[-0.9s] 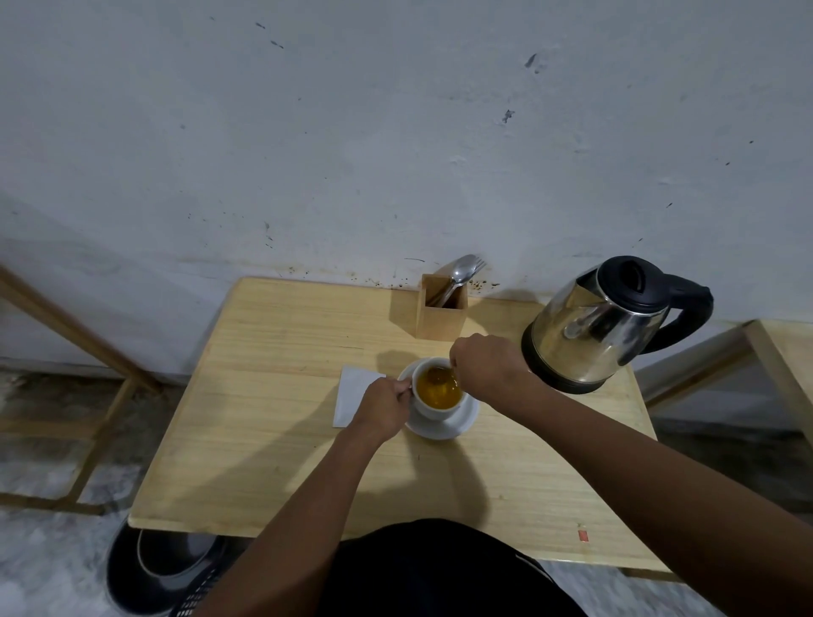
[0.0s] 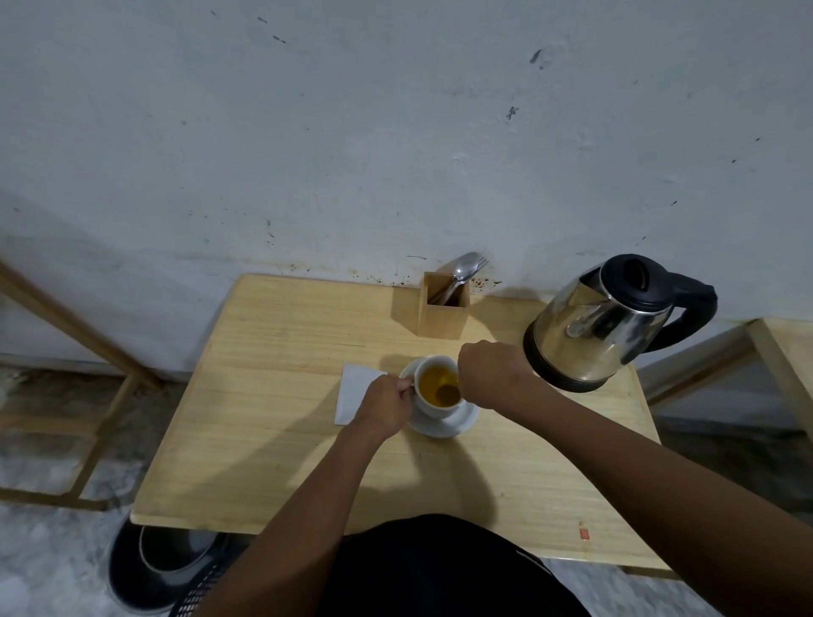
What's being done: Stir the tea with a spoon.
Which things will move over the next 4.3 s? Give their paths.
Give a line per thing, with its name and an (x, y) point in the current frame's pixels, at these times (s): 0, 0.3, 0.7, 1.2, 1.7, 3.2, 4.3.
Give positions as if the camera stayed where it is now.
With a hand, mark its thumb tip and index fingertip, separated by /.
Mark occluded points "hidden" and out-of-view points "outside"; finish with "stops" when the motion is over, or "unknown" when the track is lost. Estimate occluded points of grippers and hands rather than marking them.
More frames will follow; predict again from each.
metal teaspoon: (456, 387) (458, 376) (468, 382) (485, 385) (489, 384) (520, 387) (507, 397)
right hand: (463, 374)/(471, 367) (472, 366)/(472, 368) (481, 377)/(475, 375) (506, 409)/(501, 395) (506, 406)/(503, 394) (536, 416)/(522, 416) (511, 421)/(510, 419)

